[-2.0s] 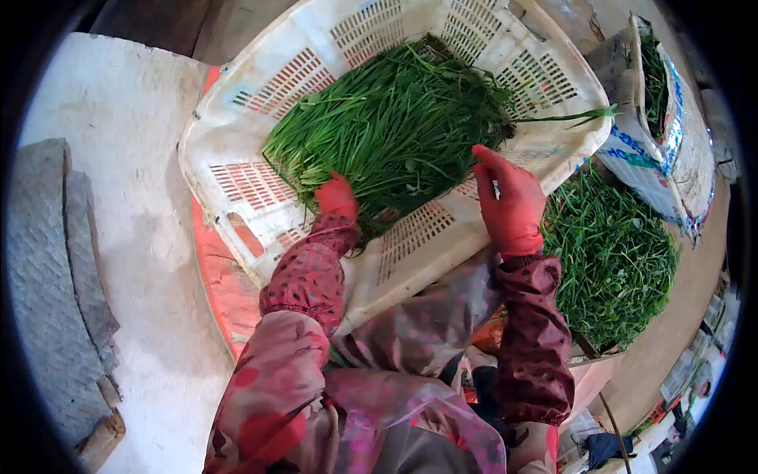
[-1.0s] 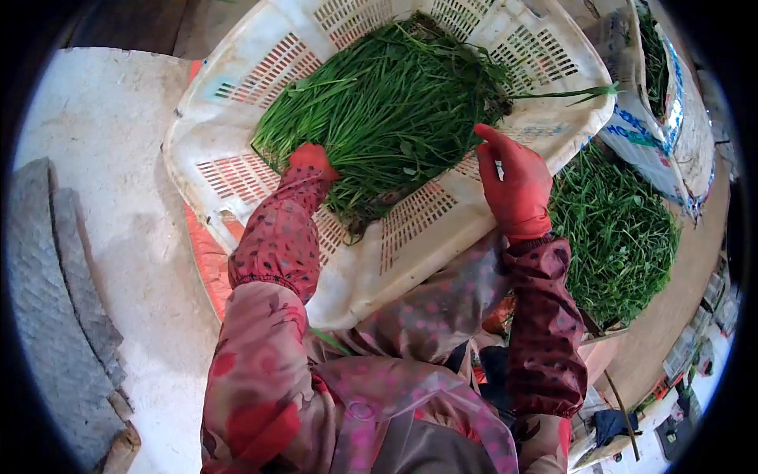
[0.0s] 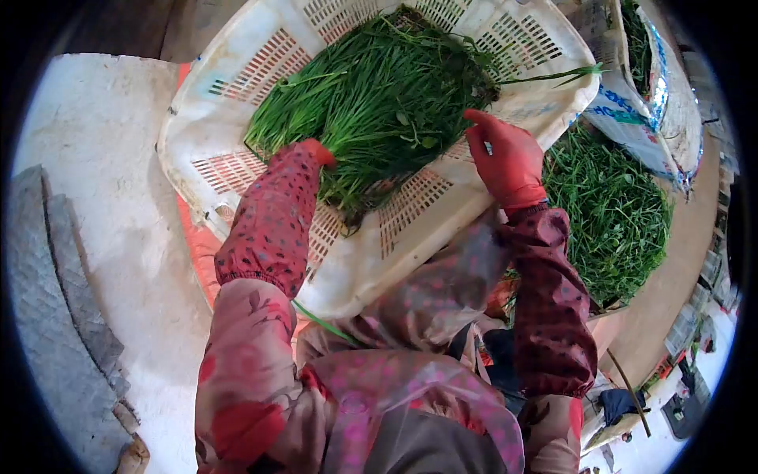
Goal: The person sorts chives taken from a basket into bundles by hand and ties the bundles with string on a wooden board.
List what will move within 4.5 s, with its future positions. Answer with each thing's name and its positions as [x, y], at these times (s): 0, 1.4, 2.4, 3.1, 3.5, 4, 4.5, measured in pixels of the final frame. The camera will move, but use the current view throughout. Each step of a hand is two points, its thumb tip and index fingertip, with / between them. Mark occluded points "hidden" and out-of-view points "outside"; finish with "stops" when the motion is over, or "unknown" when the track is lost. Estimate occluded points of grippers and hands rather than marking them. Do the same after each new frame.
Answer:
bunch of green chives: [365, 116] [605, 306] [532, 278] [568, 296] [528, 354] [519, 347] [439, 350]
left hand: [332, 164]/[317, 156] [582, 358]/[585, 332] [509, 251]/[527, 241] [523, 331]/[522, 323] [550, 321]/[552, 336] [485, 383]/[479, 377] [395, 404]/[398, 384]
right hand: [474, 131]/[473, 114] [575, 380]/[554, 337] [538, 297]/[543, 282] [557, 288]/[558, 283] [533, 354]/[554, 336] [543, 334]/[575, 321] [530, 321]/[536, 305]

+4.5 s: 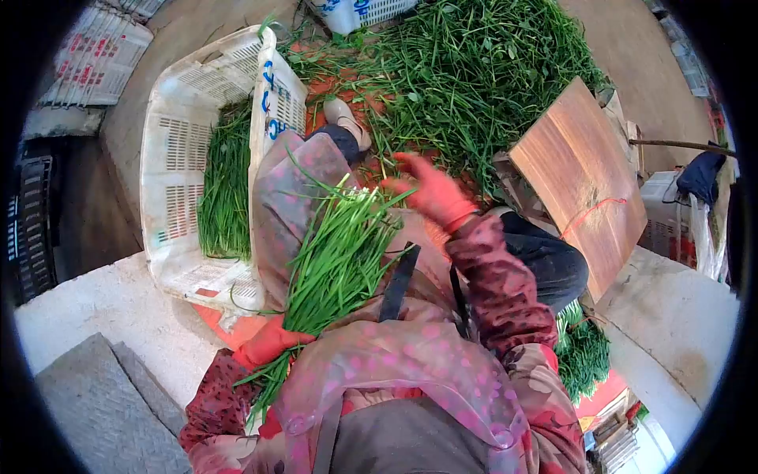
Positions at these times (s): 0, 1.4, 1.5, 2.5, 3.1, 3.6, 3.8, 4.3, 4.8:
bunch of green chives: [326, 273] [344, 271] [345, 268] [326, 241] [328, 234] [312, 239] [308, 243] [318, 236] [328, 191]
left hand: [314, 339]/[319, 322] [311, 337]/[317, 323] [310, 334]/[312, 328] [292, 301]/[291, 296] [292, 296]/[291, 295] [284, 304]/[283, 303] [290, 305]/[287, 296] [290, 296]/[287, 277] [259, 249]/[282, 205]
right hand: [389, 184]/[401, 168] [405, 214]/[387, 227] [401, 216]/[395, 227] [425, 157]/[422, 158] [417, 160]/[410, 165] [408, 178]/[405, 198] [343, 229]/[345, 245] [364, 193]/[385, 185] [404, 139]/[397, 139]

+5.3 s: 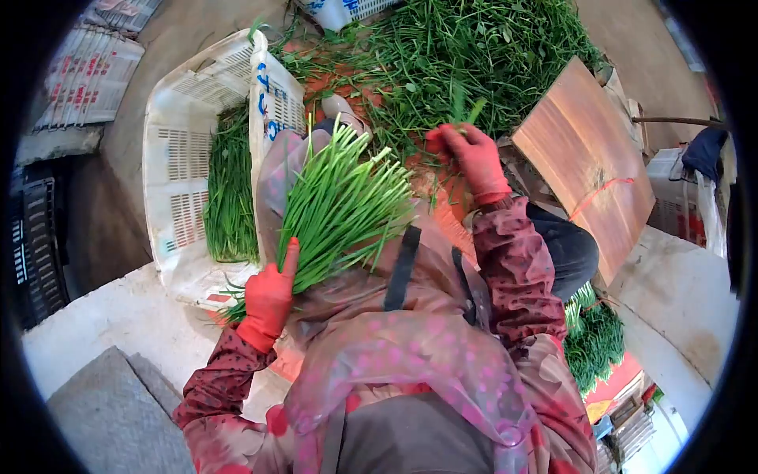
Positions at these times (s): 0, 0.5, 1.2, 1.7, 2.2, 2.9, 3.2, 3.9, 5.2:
bunch of green chives: [326, 219] [334, 220] [329, 228] [323, 232] [327, 230] [342, 233] [338, 232] [337, 237] [332, 242]
left hand: [277, 277]/[292, 239] [285, 283]/[302, 244] [286, 297]/[291, 258] [299, 303]/[294, 264] [294, 305]/[294, 262] [292, 296]/[303, 260] [292, 295]/[304, 259] [290, 294]/[305, 261] [279, 289]/[280, 259]
right hand: [442, 130]/[432, 137] [398, 145]/[400, 153] [423, 160]/[421, 149] [389, 210]/[395, 225] [362, 171]/[363, 146] [357, 135]/[359, 134] [345, 169]/[342, 157] [349, 176]/[342, 171] [451, 136]/[445, 149]

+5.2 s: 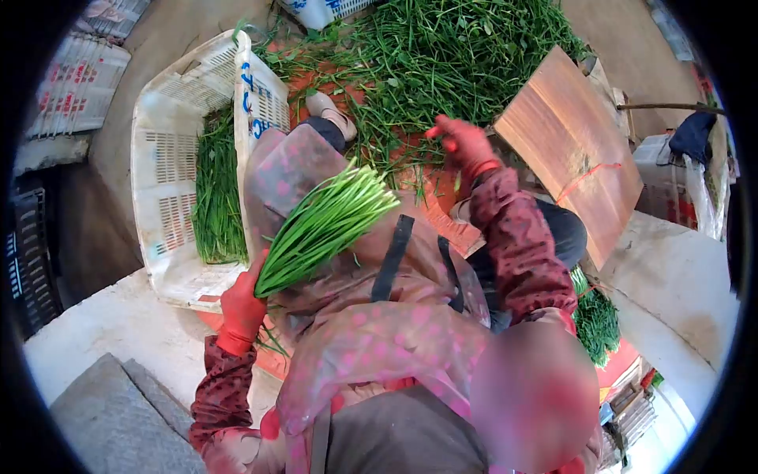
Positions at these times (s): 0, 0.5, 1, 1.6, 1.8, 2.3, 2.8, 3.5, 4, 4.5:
bunch of green chives: [317, 235] [333, 232] [375, 243] [369, 244] [401, 246] [368, 262] [335, 294] [444, 123] [464, 107] [475, 119]
left hand: [267, 283]/[267, 252] [306, 291]/[304, 295] [336, 308]/[343, 298] [349, 221]/[346, 174] [392, 237]/[406, 229] [367, 230]/[386, 230] [371, 239]/[381, 252] [349, 162]/[353, 89] [395, 215]/[399, 198] [446, 161]/[446, 143]
right hand: [432, 125]/[426, 139] [405, 228]/[408, 231] [388, 150]/[352, 165] [396, 145]/[354, 157] [419, 162]/[396, 163] [441, 219]/[419, 200] [380, 170]/[370, 168] outside [569, 11]/[559, 3] [546, 29]/[539, 22]

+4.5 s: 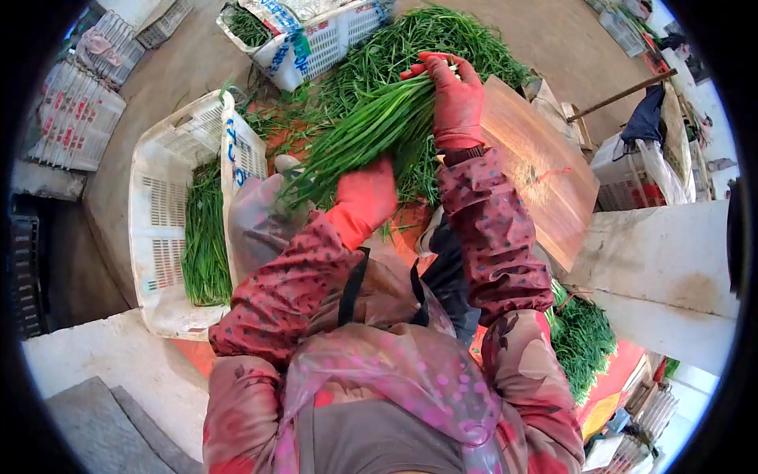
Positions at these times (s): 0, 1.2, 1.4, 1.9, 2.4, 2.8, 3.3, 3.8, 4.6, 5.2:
bunch of green chives: [370, 130] [257, 158] [248, 134] [393, 47] [557, 174] [532, 161] [527, 158] [544, 181] stops
bunch of green chives: hidden hidden hidden hidden hidden hidden hidden hidden [204, 246] [227, 238]
left hand: [384, 183]/[383, 168] [193, 93]/[201, 85] [211, 80]/[212, 72] [313, 27]/[329, 21] [233, 177]/[244, 169] [200, 211]/[204, 204] [168, 309]/[165, 307] [210, 330]/[225, 331] [177, 305]/[170, 312] [242, 279]/[218, 283]
right hand: [431, 58]/[428, 55] [381, 208]/[387, 199] [324, 144]/[345, 90] [425, 85]/[427, 47] [554, 183]/[563, 177] [532, 169]/[538, 160] [527, 168]/[532, 146] [416, 136]/[407, 115] [208, 192]/[205, 188] [203, 194]/[194, 190]

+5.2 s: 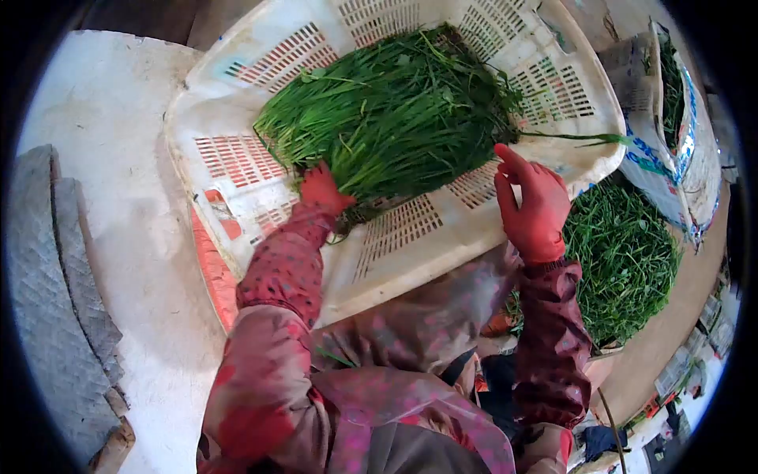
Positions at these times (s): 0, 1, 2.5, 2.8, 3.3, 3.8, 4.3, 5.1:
bunch of green chives: [397, 154] [408, 171] [630, 412] [612, 405] [549, 351] [577, 317] [547, 366] [467, 405]
left hand: [353, 203]/[320, 163] [374, 208]/[372, 201] [542, 458]/[578, 428] [545, 422]/[566, 407] [515, 357]/[527, 346] [514, 334]/[530, 323] [513, 392]/[522, 364] [394, 443]/[395, 420]
right hand: [501, 177]/[501, 150] [504, 177]/[504, 151] [567, 442]/[592, 420] [541, 446]/[576, 422] [522, 378]/[536, 356] [545, 343]/[556, 334] [525, 368]/[536, 359] [501, 333]/[530, 320]

